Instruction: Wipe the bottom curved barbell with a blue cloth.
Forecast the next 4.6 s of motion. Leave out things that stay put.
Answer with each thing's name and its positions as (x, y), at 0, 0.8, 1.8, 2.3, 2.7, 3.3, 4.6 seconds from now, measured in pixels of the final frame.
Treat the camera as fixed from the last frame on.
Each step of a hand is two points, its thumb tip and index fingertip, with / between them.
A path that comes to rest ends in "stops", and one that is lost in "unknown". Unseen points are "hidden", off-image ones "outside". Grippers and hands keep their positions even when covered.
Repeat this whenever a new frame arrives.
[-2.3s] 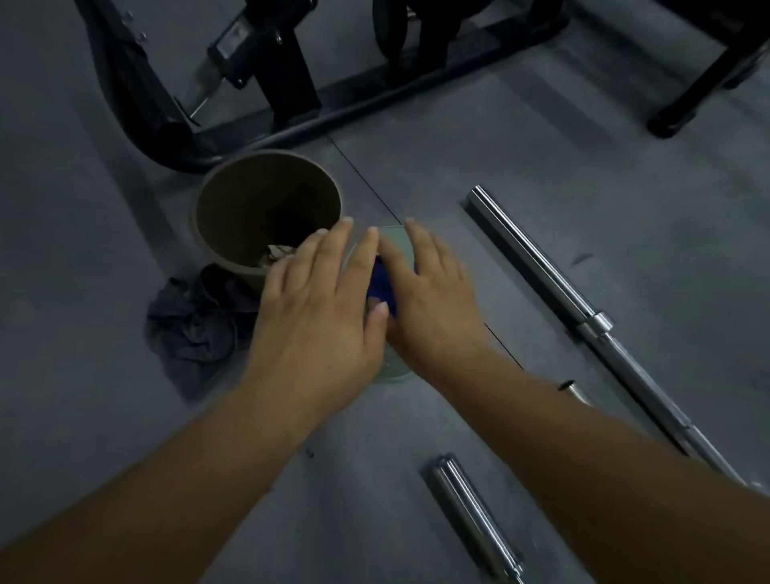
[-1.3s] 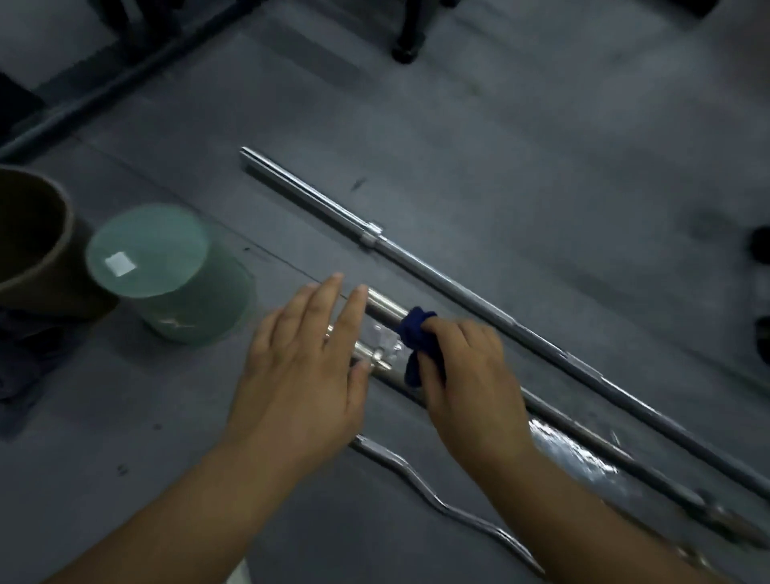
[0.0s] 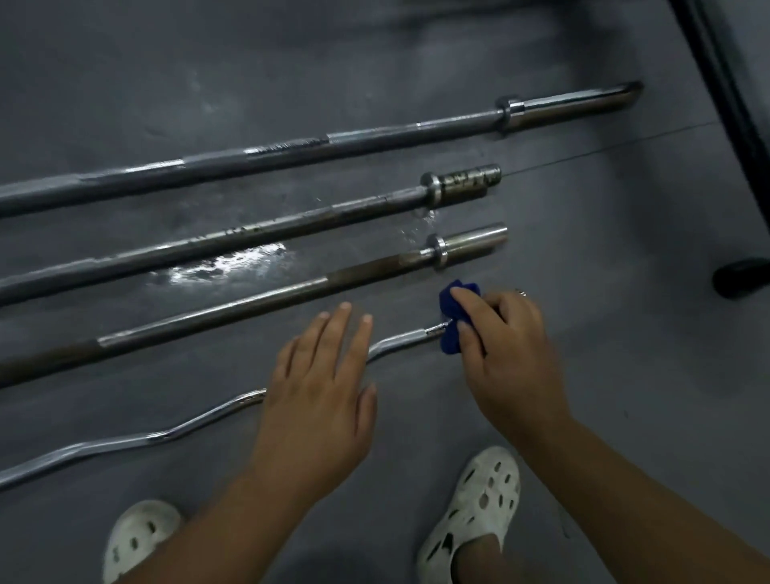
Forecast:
blue cloth: (457, 315) (422, 331) (438, 354) (529, 415) (487, 381) (431, 331) (415, 332)
left hand: (368, 386)/(359, 322) (376, 372)/(378, 334) (374, 397)/(369, 352) (416, 461)/(424, 404) (421, 410)/(427, 364) (389, 366)/(387, 327) (385, 357)/(384, 324)
right hand: (466, 325)/(462, 290) (420, 346)/(421, 327) (440, 364)/(445, 338) (532, 435)/(546, 395) (493, 394)/(499, 363) (432, 342)/(436, 319) (412, 354)/(411, 321)

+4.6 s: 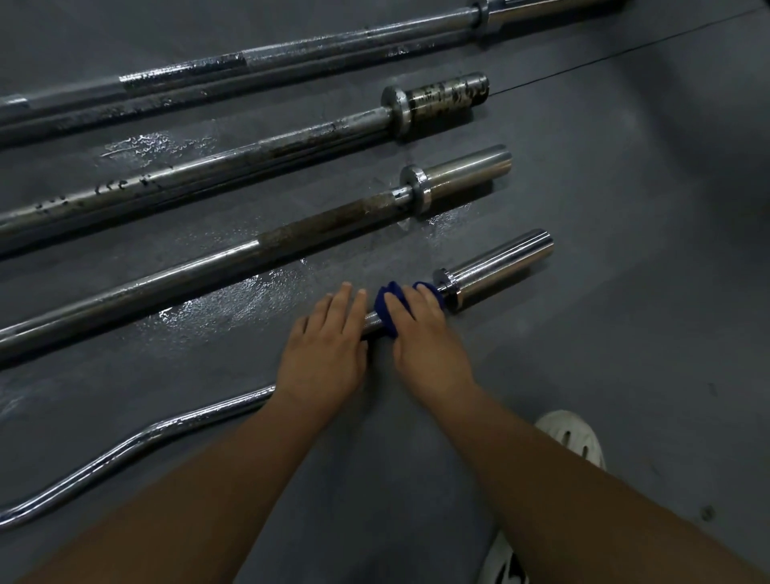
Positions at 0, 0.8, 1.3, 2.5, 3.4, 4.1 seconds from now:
left hand: (360, 345)/(354, 297) (337, 368)/(328, 314) (342, 354)/(335, 307) (370, 371)/(356, 327) (367, 377)/(351, 325) (359, 390)/(340, 334)
right hand: (401, 336)/(392, 290) (400, 344)/(395, 299) (403, 349)/(397, 302) (409, 343)/(402, 288) (401, 349)/(384, 300) (413, 341)/(411, 286)

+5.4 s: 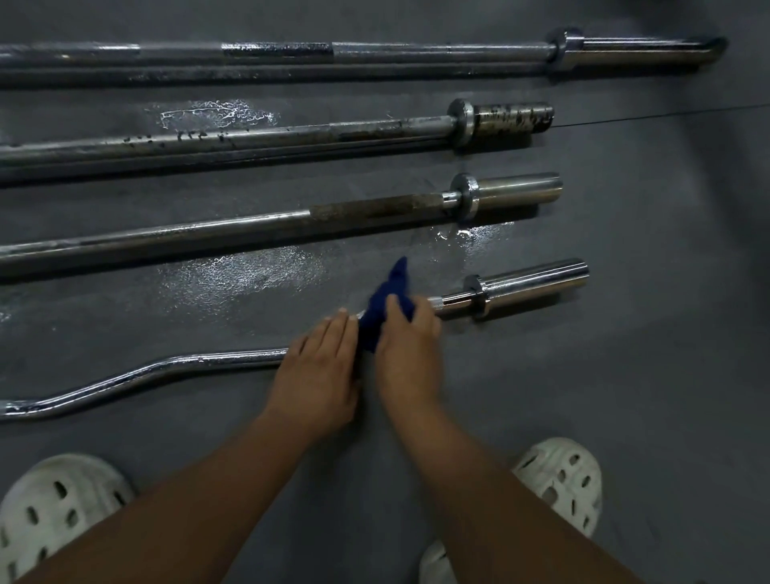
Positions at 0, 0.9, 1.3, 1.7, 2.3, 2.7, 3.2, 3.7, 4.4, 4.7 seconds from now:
blue cloth: (387, 306) (427, 313) (407, 306) (409, 308) (410, 306) (385, 312) (422, 311) (400, 316) (379, 322) (369, 317)
left hand: (352, 392)/(344, 328) (357, 382)/(344, 316) (356, 381)/(344, 317) (349, 393)/(339, 328) (352, 388)/(339, 331) (350, 391)/(337, 330) (350, 391)/(339, 328) (342, 393)/(331, 332) (309, 402)/(294, 334) (303, 403)/(291, 339)
right hand: (387, 329)/(391, 297) (452, 302)/(440, 294) (423, 315)/(418, 298) (404, 327)/(407, 306) (380, 327)/(391, 304) (385, 320)/(390, 308) (430, 342)/(423, 295) (422, 334)/(417, 292) (405, 321)/(392, 288) (338, 350)/(345, 314)

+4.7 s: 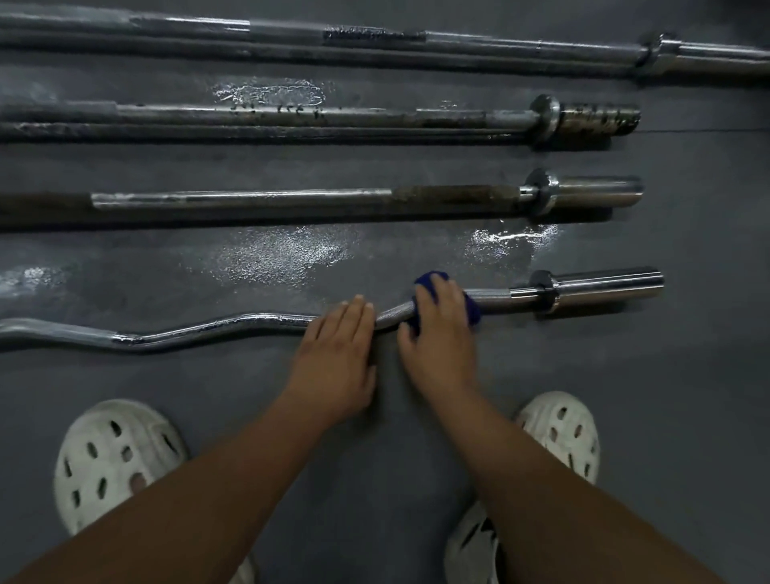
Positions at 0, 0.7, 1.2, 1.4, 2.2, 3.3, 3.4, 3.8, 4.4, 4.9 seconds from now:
blue cloth: (438, 299) (389, 311) (398, 314) (431, 316) (384, 331) (354, 344) (354, 348) (345, 341) (305, 326) (343, 333)
left hand: (370, 372)/(361, 311) (349, 365)/(342, 304) (344, 362)/(334, 300) (345, 367)/(335, 306) (337, 362)/(325, 304) (307, 364)/(303, 298) (301, 365)/(298, 295) (263, 387)/(252, 290) (203, 389)/(181, 297) (194, 407)/(198, 331)
right hand: (405, 327)/(414, 293) (405, 342)/(385, 307) (425, 319)/(418, 294) (468, 311)/(460, 290) (363, 331)/(361, 313) (363, 326)/(355, 308) (367, 324)/(357, 305) (407, 308)/(377, 291) (328, 274)/(290, 273) (390, 319)/(388, 297)

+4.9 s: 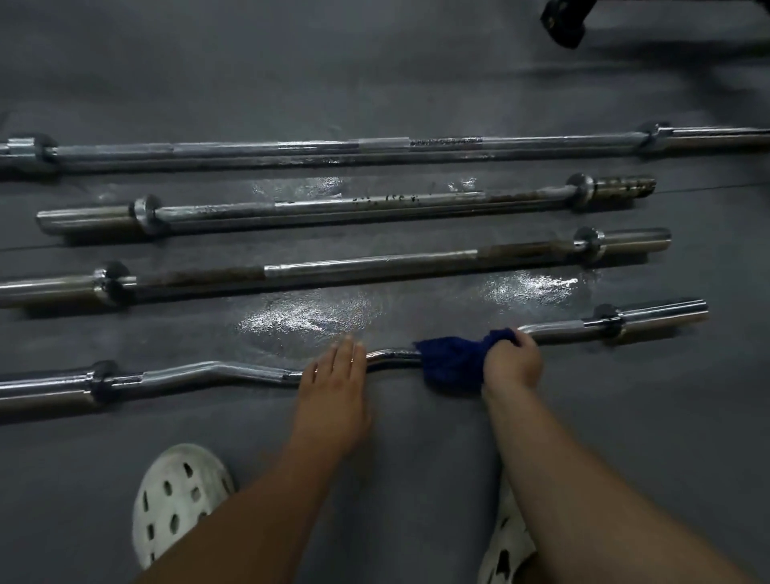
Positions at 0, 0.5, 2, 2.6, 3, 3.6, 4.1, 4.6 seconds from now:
blue cloth: (461, 361) (413, 353) (384, 357) (386, 358) (374, 360) (350, 360) (300, 374) (321, 383)
left hand: (356, 424)/(351, 365) (353, 409)/(341, 354) (323, 417)/(310, 365) (311, 405)/(312, 372) (302, 414)/(294, 364) (299, 406)/(290, 359) (275, 407)/(278, 363) (272, 406)/(274, 363)
right hand: (500, 346)/(495, 330) (398, 388)/(404, 355) (377, 395)/(376, 350) (390, 390)/(383, 347) (387, 374)/(375, 347) (333, 405)/(332, 369) (306, 399)/(295, 369) (361, 382)/(360, 352)

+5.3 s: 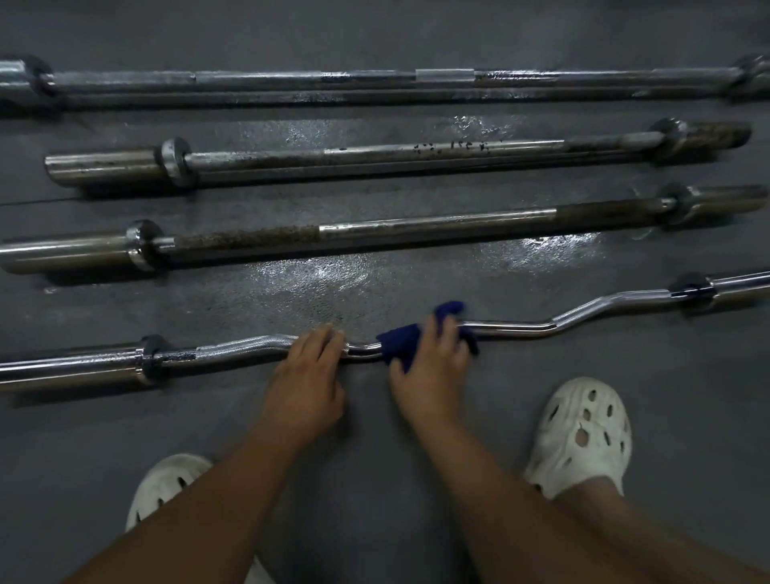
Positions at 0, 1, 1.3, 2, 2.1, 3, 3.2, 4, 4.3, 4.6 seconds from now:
blue cloth: (423, 337) (419, 381) (400, 382) (349, 346) (349, 345) (279, 350) (275, 346) (166, 356) (131, 350) (128, 347)
left hand: (330, 390)/(337, 337) (314, 406)/(292, 321) (318, 405)/(295, 326) (261, 413)/(265, 345) (258, 412)/(263, 345) (204, 414)/(201, 346) (197, 408)/(189, 339) (131, 436)/(115, 368) (121, 433)/(105, 379) (111, 435)/(83, 375)
right hand: (401, 358)/(434, 319) (429, 371)/(419, 372) (418, 370)/(391, 370) (359, 372)/(357, 327) (345, 379)/(348, 334) (292, 376)/(294, 329) (261, 380)/(275, 324) (168, 364)/(167, 351) (123, 400)/(111, 373) (127, 401)/(113, 372)

